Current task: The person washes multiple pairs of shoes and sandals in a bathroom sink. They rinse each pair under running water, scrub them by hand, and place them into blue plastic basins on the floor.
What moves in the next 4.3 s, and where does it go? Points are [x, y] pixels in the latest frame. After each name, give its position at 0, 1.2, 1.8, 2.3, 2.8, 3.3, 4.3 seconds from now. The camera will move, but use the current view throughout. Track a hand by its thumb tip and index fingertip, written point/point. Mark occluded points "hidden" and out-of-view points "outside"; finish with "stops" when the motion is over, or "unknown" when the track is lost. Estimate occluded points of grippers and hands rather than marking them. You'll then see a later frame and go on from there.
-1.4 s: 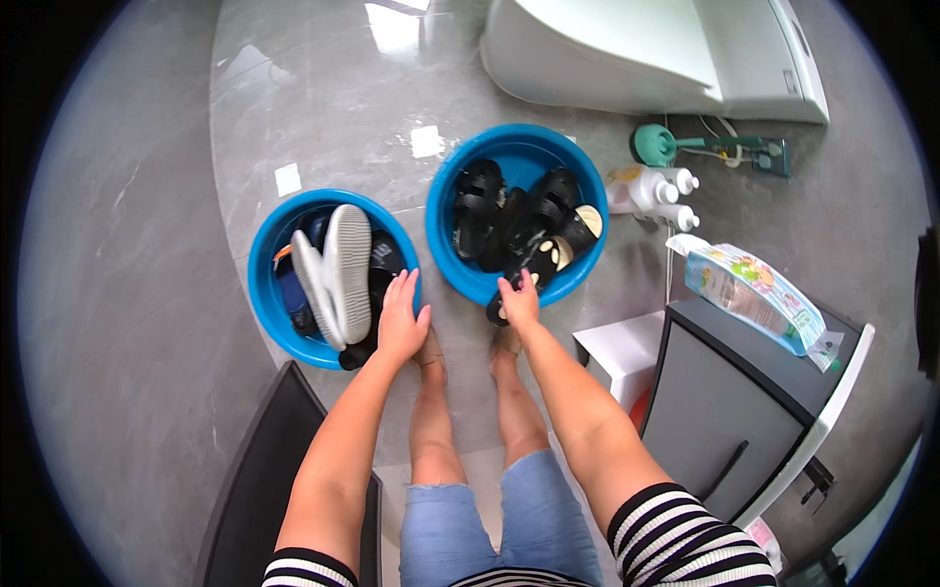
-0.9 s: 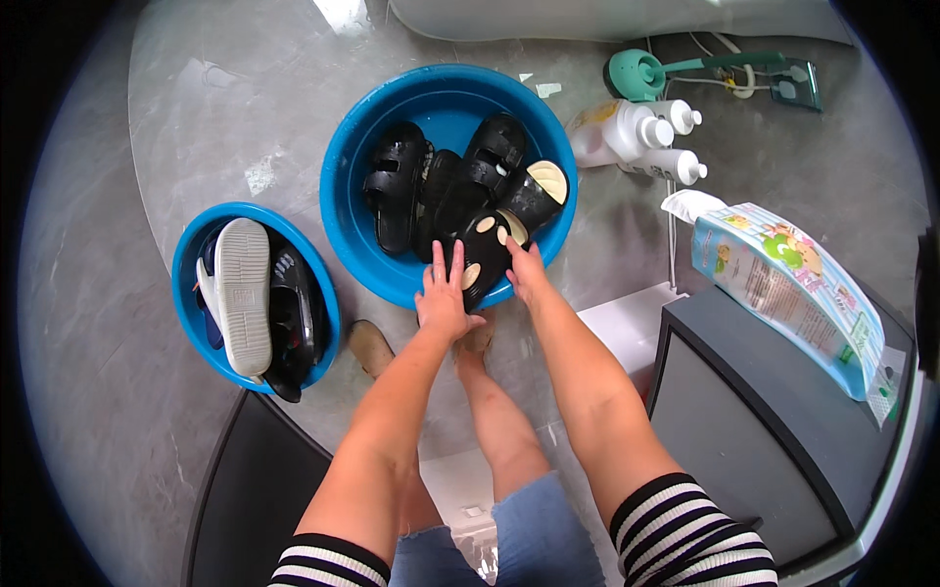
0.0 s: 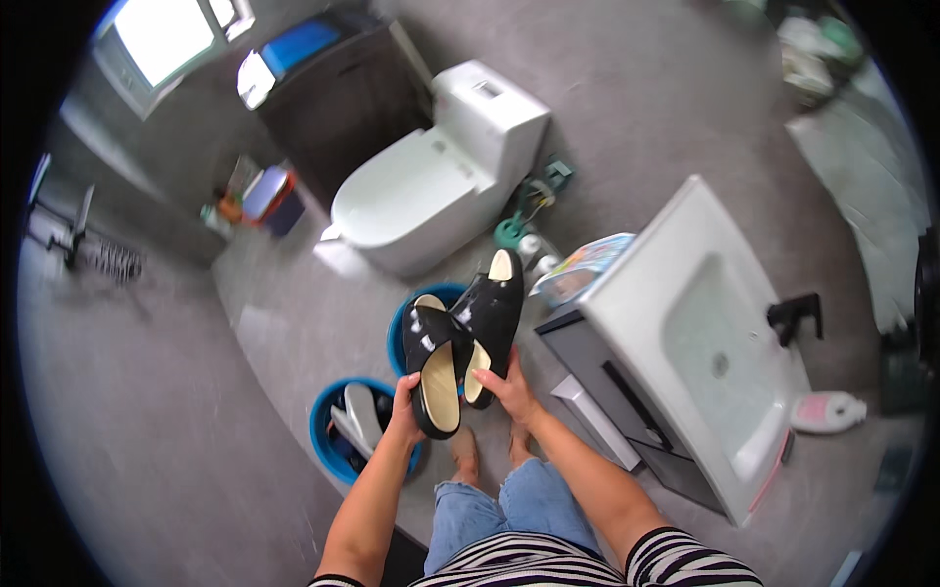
black slide with cream insole: [433, 367] [695, 328] stops
black slide with cream insole: [492, 326] [728, 377] [736, 375] [751, 378] [729, 378] [727, 376] [735, 384]
left hand: [415, 372]/[449, 366] [691, 372]/[699, 326] [702, 366]/[701, 318] [707, 362]/[708, 318] [689, 377]/[704, 330] [687, 378]/[701, 330] [695, 379]/[709, 335]
right hand: [478, 372]/[493, 343] [704, 413]/[724, 377] [715, 410]/[730, 376] [726, 412]/[749, 381] [705, 410]/[721, 377] [703, 412]/[716, 376] [709, 417]/[730, 383]

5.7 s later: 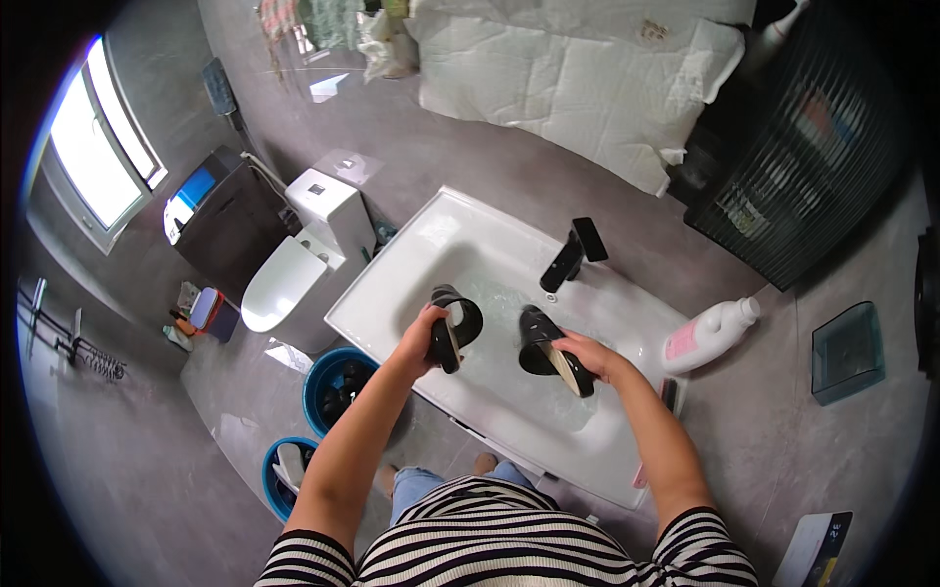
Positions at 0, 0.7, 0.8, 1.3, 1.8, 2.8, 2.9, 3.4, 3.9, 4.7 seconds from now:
black slide with cream insole: [451, 327] [270, 404] [256, 432] [285, 513] [307, 518] [295, 513] [295, 513] [295, 513] [295, 513] hidden
black slide with cream insole: [554, 351] [298, 376] [271, 402] [274, 488] [288, 493] [290, 485] [290, 485] [290, 485] hidden hidden
black double-strap slide: [332, 404] [332, 404] [332, 404] [332, 404] [332, 404] [335, 412] [341, 407] [323, 416] [284, 409] [473, 323]
black double-strap slide: [354, 382] [354, 382] [354, 382] [354, 382] [354, 382] [360, 388] [367, 382] [345, 394] [306, 390] [556, 351]
left hand: [443, 312]/[448, 298] [255, 409]/[261, 392] [246, 439]/[249, 425] [282, 507]/[281, 514] [321, 510]/[308, 516] [350, 428]/[342, 433] [353, 423]/[345, 430] [331, 427]/[329, 428] [285, 419]/[292, 415] [498, 343]/[460, 307]
right hand: [562, 335]/[547, 342] [313, 366]/[308, 375] [281, 392]/[280, 401] [271, 485]/[277, 484] [301, 498]/[287, 484] [366, 408]/[383, 401] [369, 405]/[386, 398] [355, 406]/[361, 399] [314, 409]/[322, 392] [558, 398]/[563, 356]

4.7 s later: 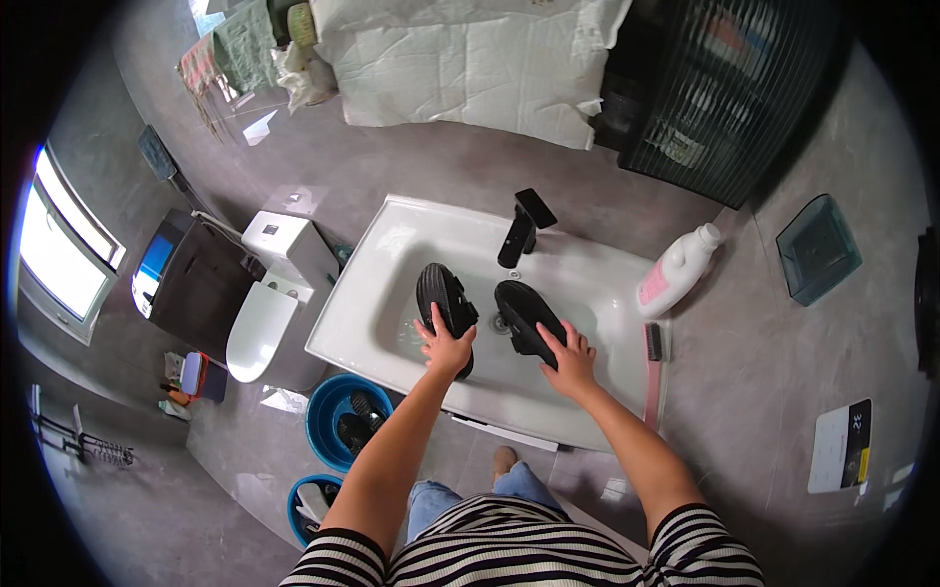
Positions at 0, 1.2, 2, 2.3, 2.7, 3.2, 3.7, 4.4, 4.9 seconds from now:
left hand: [474, 329]/[429, 304] [495, 340]/[470, 298] [490, 339]/[461, 302] [490, 342]/[463, 302] [497, 340]/[472, 301] [486, 327]/[461, 294] [481, 321]/[455, 285] [493, 342]/[464, 303] [489, 338]/[463, 298]
right hand: [547, 368]/[540, 326] [524, 370]/[514, 328] [534, 363]/[527, 323] [530, 367]/[521, 326] [533, 372]/[521, 333] [525, 355]/[517, 316] [534, 345]/[529, 302] [530, 371]/[516, 331] [527, 364]/[514, 323]

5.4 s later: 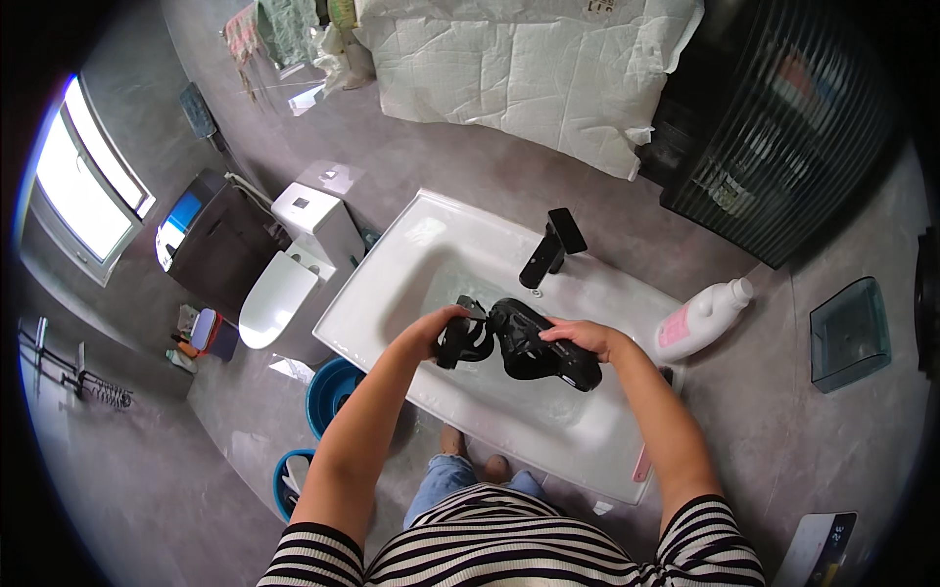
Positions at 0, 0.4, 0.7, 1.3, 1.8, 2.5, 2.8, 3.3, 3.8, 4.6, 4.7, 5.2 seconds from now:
black double-strap slide: [463, 335] [442, 331] [407, 335] [263, 490] [297, 522] [310, 527] [307, 525] [294, 521] stops
black double-strap slide: [543, 345] [550, 354] [509, 349] [266, 458] [288, 488] [302, 490] [294, 488] [284, 484] [286, 477] [276, 478] stops
left hand: [465, 313]/[467, 320] [432, 302]/[442, 313] [384, 328]/[396, 311] [254, 497]/[262, 485] [299, 518]/[284, 527] [323, 523]/[309, 537] [320, 528]/[299, 535] [298, 525]/[284, 519] [303, 534]/[292, 530] [306, 528]/[291, 523] [302, 518]/[288, 512] [340, 456]/[334, 448]
right hand: [540, 337]/[529, 326] [550, 332]/[538, 329] [513, 332]/[503, 326] [263, 461]/[267, 446] [285, 493]/[287, 480] [310, 493]/[306, 477] [299, 485]/[295, 474] [285, 478]/[286, 468] [288, 470]/[285, 463] [282, 477]/[281, 460] [288, 474]/[290, 457] [346, 426]/[359, 407]

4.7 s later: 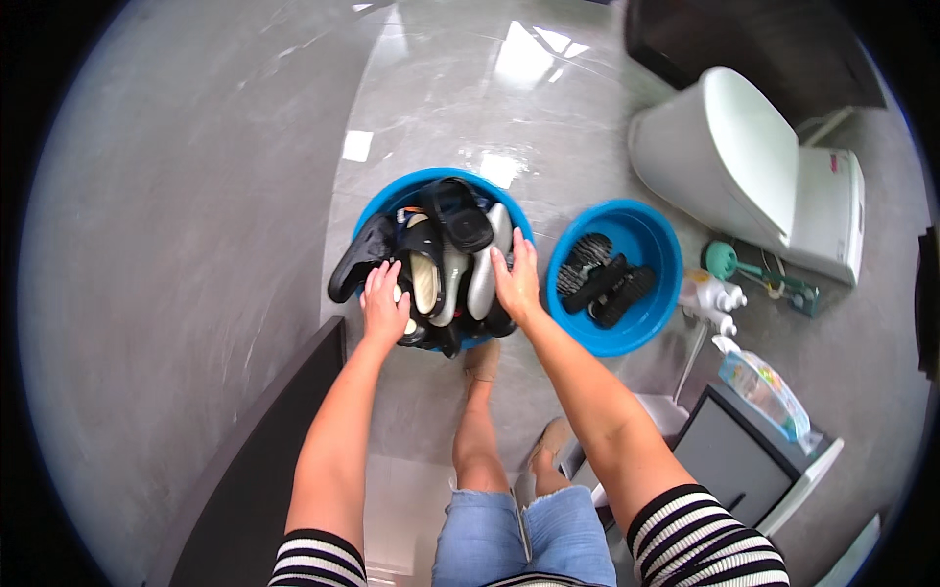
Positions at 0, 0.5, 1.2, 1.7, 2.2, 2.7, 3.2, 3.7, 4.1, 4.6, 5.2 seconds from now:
black sandal with metallic strap: [595, 283] [595, 283] [600, 279] [654, 313] [811, 454] [756, 528] [744, 515] [737, 521] [747, 526] [743, 514] [740, 521]
black sandal with metallic strap: [624, 296] [624, 296] [625, 291] [693, 336] [813, 483] [736, 559] [716, 533] [725, 548] [727, 562] [723, 533] [722, 546]
left hand: [407, 296]/[399, 262] [570, 336]/[573, 311] [589, 294]/[579, 276] [632, 296]/[641, 307] [825, 420]/[792, 443] [754, 532]/[776, 494] [720, 519]/[757, 498] [731, 526]/[750, 492] [737, 526]/[767, 501] [716, 520]/[752, 502] [719, 524]/[753, 504]
right hand: [496, 251]/[524, 230] [610, 318]/[633, 317] [600, 302]/[633, 300] [689, 361]/[672, 336] [785, 517]/[803, 472] [715, 562]/[732, 561] [685, 541]/[714, 537] [704, 557]/[722, 545] [705, 568]/[725, 560] [692, 542]/[718, 537] [699, 553]/[720, 545]

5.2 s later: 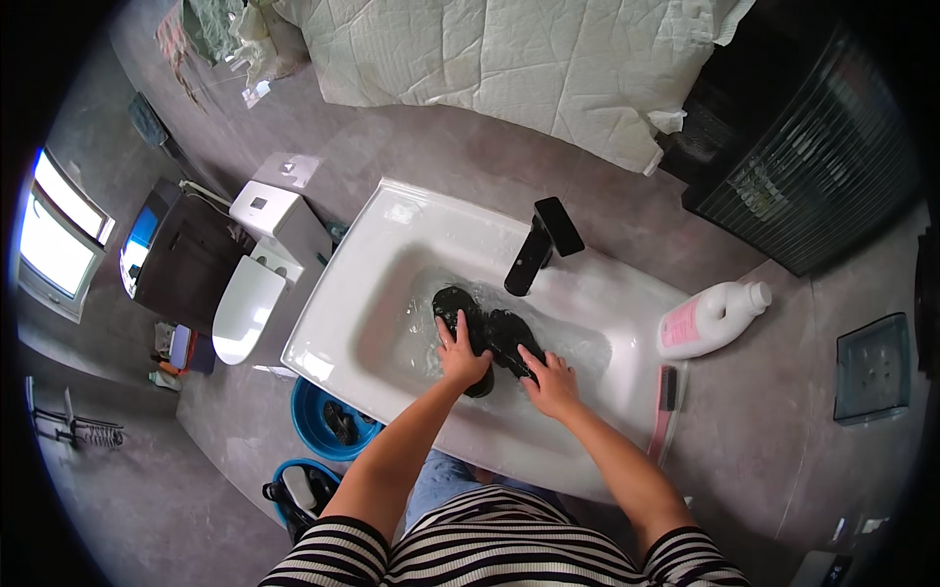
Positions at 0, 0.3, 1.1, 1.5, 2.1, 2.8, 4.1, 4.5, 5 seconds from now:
black sandal with metallic strap: [463, 339] [469, 340] [461, 339] [430, 328] [362, 367] [293, 528] [300, 519] stops
black sandal with metallic strap: [517, 348] [529, 348] [512, 357] [532, 341] [441, 355] [282, 509] hidden hidden hidden
black and grey child's sandal: [339, 421] [339, 421] [339, 421] [339, 421] [339, 421] [339, 421] [339, 421] [339, 424] [322, 440]
black and grey child's sandal: [356, 402] [356, 402] [356, 402] [356, 402] [356, 402] [356, 402] [356, 402] [349, 406] [330, 415]
left hand: [489, 355]/[458, 310] [492, 347]/[455, 307] [487, 359]/[451, 311] [413, 310]/[437, 311] [341, 380]/[340, 357] [291, 526]/[292, 532] [352, 434]/[336, 437] [355, 432]/[338, 435] [323, 446]/[334, 447]
right hand: [525, 383]/[520, 348] [540, 387]/[539, 351] [517, 384]/[515, 347] [548, 334]/[530, 318] [453, 360]/[447, 333] [277, 511]/[286, 502] [369, 417]/[381, 397] [359, 416]/[372, 405] [340, 419]/[344, 410]

